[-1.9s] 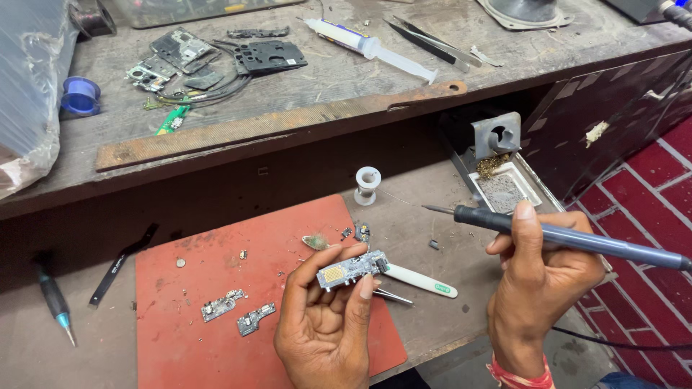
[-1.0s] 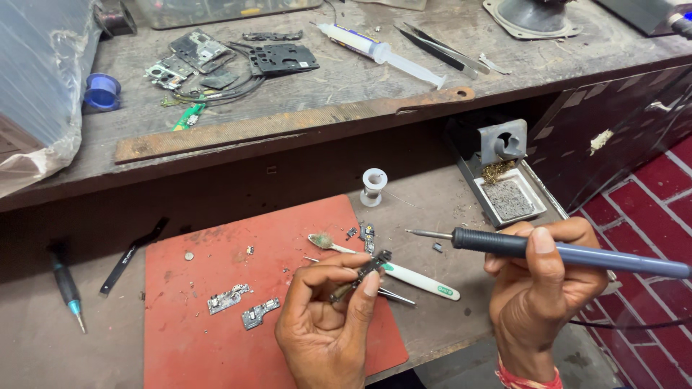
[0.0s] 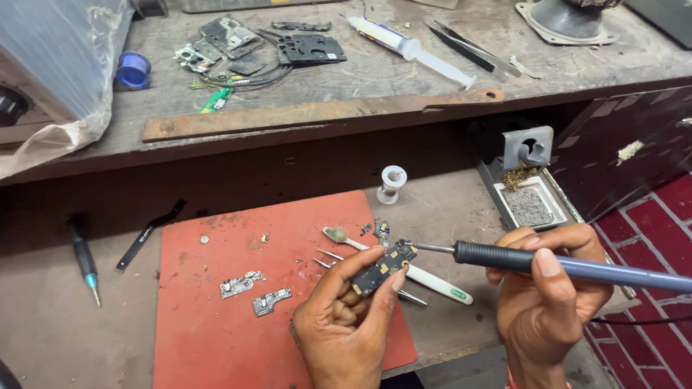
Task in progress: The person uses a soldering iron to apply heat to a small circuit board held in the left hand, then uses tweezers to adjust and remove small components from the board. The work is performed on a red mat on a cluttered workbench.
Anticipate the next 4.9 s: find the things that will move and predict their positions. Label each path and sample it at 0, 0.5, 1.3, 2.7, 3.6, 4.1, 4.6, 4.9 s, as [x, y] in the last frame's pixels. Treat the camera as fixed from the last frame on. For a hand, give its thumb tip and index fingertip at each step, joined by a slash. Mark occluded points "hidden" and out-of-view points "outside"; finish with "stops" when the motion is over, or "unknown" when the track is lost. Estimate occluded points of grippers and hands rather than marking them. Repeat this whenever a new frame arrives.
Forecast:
blue soldering iron with black grip: [557, 266] [545, 269] [552, 264] [536, 267] [530, 270] [530, 272] stops
left hand: [397, 279]/[382, 250] [400, 280]/[380, 257] [381, 279]/[356, 252] [365, 261]/[364, 219] [363, 261]/[371, 223] [363, 264]/[374, 228] stops
right hand: [544, 257]/[535, 255] [535, 267]/[527, 261] [549, 263]/[534, 256] [530, 263]/[511, 256] [524, 267]/[507, 260] [525, 268]/[508, 256] [527, 275]/[506, 264] [530, 278]/[507, 265]

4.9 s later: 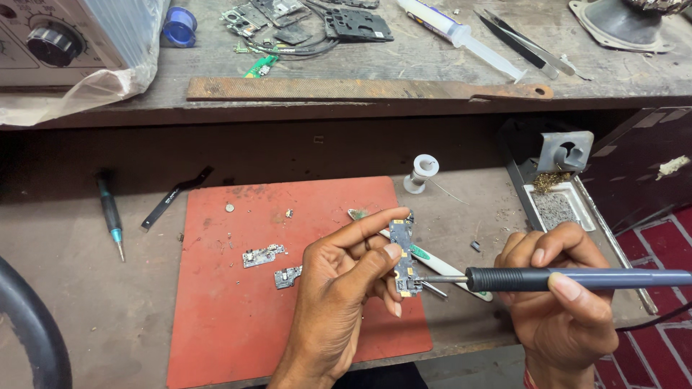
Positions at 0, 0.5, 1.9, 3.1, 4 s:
left hand: [394, 248]/[408, 215] [394, 250]/[407, 217] [395, 250]/[409, 219] [399, 254]/[411, 221] [400, 262]/[413, 220]

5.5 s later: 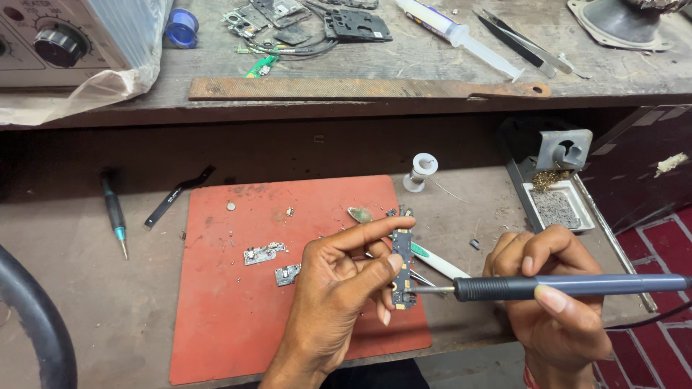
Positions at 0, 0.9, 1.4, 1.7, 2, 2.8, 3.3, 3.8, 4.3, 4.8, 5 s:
small black circuit board with gold pads: [402, 267] [404, 254] [401, 256] [401, 260] [395, 269] [402, 272] [403, 266] [411, 259] [408, 250] stops
blue soldering iron with black grip: [554, 286] [558, 253] [564, 258] [567, 257] [573, 261] [571, 257] [571, 260] [558, 271] [547, 274] stops
left hand: [396, 260]/[409, 224] [395, 251]/[400, 211] [390, 255]/[391, 208] [396, 263]/[379, 225] [399, 269]/[368, 249] [405, 275]/[382, 260] [402, 277]/[386, 247] [398, 274]/[394, 243] [398, 272]/[391, 241] [394, 279]/[393, 240] [391, 278]/[390, 239]
right hand: [549, 286]/[534, 269] [576, 253]/[538, 263] [583, 254]/[544, 265] [589, 254]/[547, 265] [588, 252]/[554, 263] [584, 250]/[548, 260] [584, 254]/[551, 264] [553, 271]/[538, 267] [539, 274]/[530, 266] [535, 272]/[526, 261] [539, 274]/[530, 267]

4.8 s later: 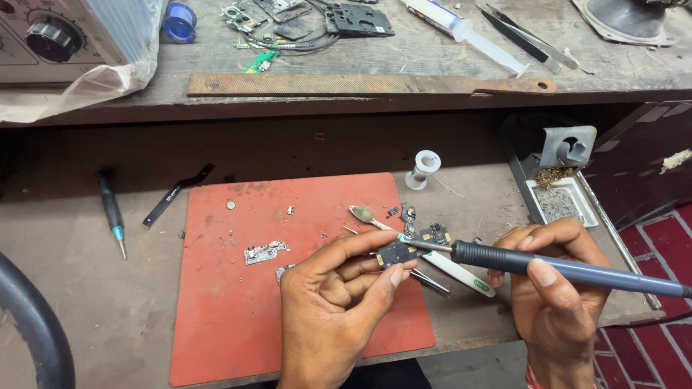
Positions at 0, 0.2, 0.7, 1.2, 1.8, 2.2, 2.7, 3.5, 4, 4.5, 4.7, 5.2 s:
small black circuit board with gold pads: [413, 247] [411, 247] [414, 245] [412, 245] [415, 262] [415, 244] [425, 255] [441, 263] [444, 268] [425, 281] [413, 281] [383, 276]
blue soldering iron with black grip: [549, 267] [551, 268] [554, 267] [555, 266] [562, 256] [559, 256] [560, 254] [533, 257] [533, 265] [543, 261] stops
left hand: [396, 275]/[394, 236] [392, 274]/[391, 235] [394, 276]/[392, 235] [394, 277]/[393, 234] [389, 278]/[400, 256] [398, 280]/[394, 249] [393, 279]/[392, 246] [409, 282]/[410, 249] [454, 292]/[445, 250] [435, 292]/[426, 262] [426, 292]/[424, 265] [399, 287]/[396, 256]
right hand: [538, 268]/[529, 256] [542, 269]/[533, 262] [545, 267]/[535, 258] [546, 268]/[535, 258] [561, 254]/[545, 242] [559, 253]/[539, 242] [568, 257]/[540, 233] [481, 280]/[514, 231] [483, 285]/[515, 238] [535, 267]/[527, 240] [524, 264]/[524, 243] [518, 259]/[521, 242]

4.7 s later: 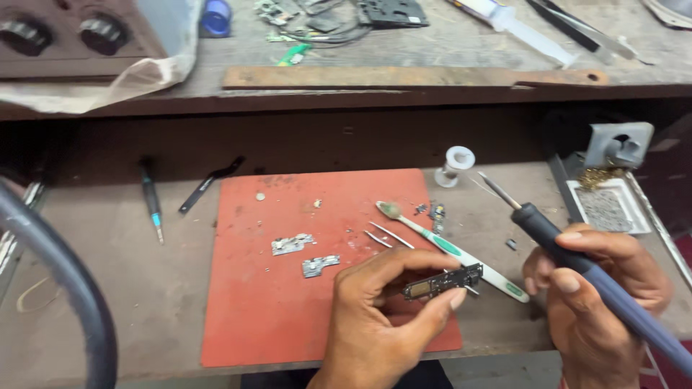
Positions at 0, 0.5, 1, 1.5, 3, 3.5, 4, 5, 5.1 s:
small black circuit board with gold pads: [442, 283] [411, 277] [403, 279] [404, 278] [403, 280] [399, 279] [399, 262] [399, 253] [398, 254]
blue soldering iron with black grip: [589, 270] [589, 271] [613, 258] [606, 269] [586, 284] [592, 284] [580, 285] [554, 284] [552, 284]
left hand: [456, 295]/[455, 267] [428, 289]/[425, 257] [421, 291]/[411, 262] [419, 292]/[412, 262] [417, 295]/[414, 266] [408, 295]/[411, 266] [398, 277]/[417, 259] [391, 262]/[405, 241] [392, 264]/[404, 238]
right hand: [564, 272]/[565, 250] [556, 266]/[561, 249] [581, 250]/[582, 235] [593, 269]/[582, 266] [566, 292]/[565, 278] [577, 290]/[567, 278] [563, 290]/[556, 278] [538, 291]/[532, 267] [535, 291]/[529, 269]

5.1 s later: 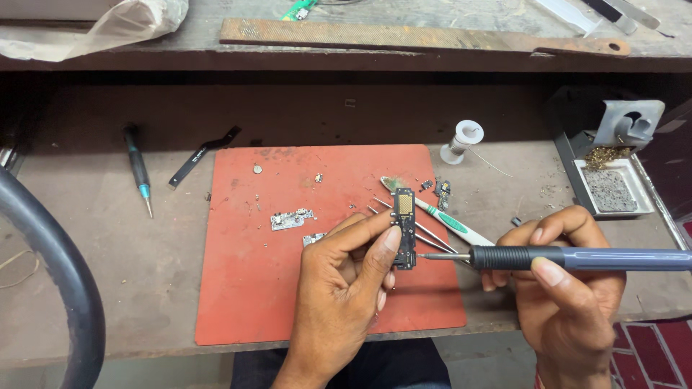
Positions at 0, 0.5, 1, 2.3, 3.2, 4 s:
blue soldering iron with black grip: [563, 259] [555, 259] [554, 259] [552, 256] [551, 255] [547, 246]
right hand: [546, 266]/[539, 245] [536, 266]/[535, 250] [536, 266]/[533, 246] [531, 258]/[529, 247] [532, 253]/[528, 248] [537, 243]/[525, 262]

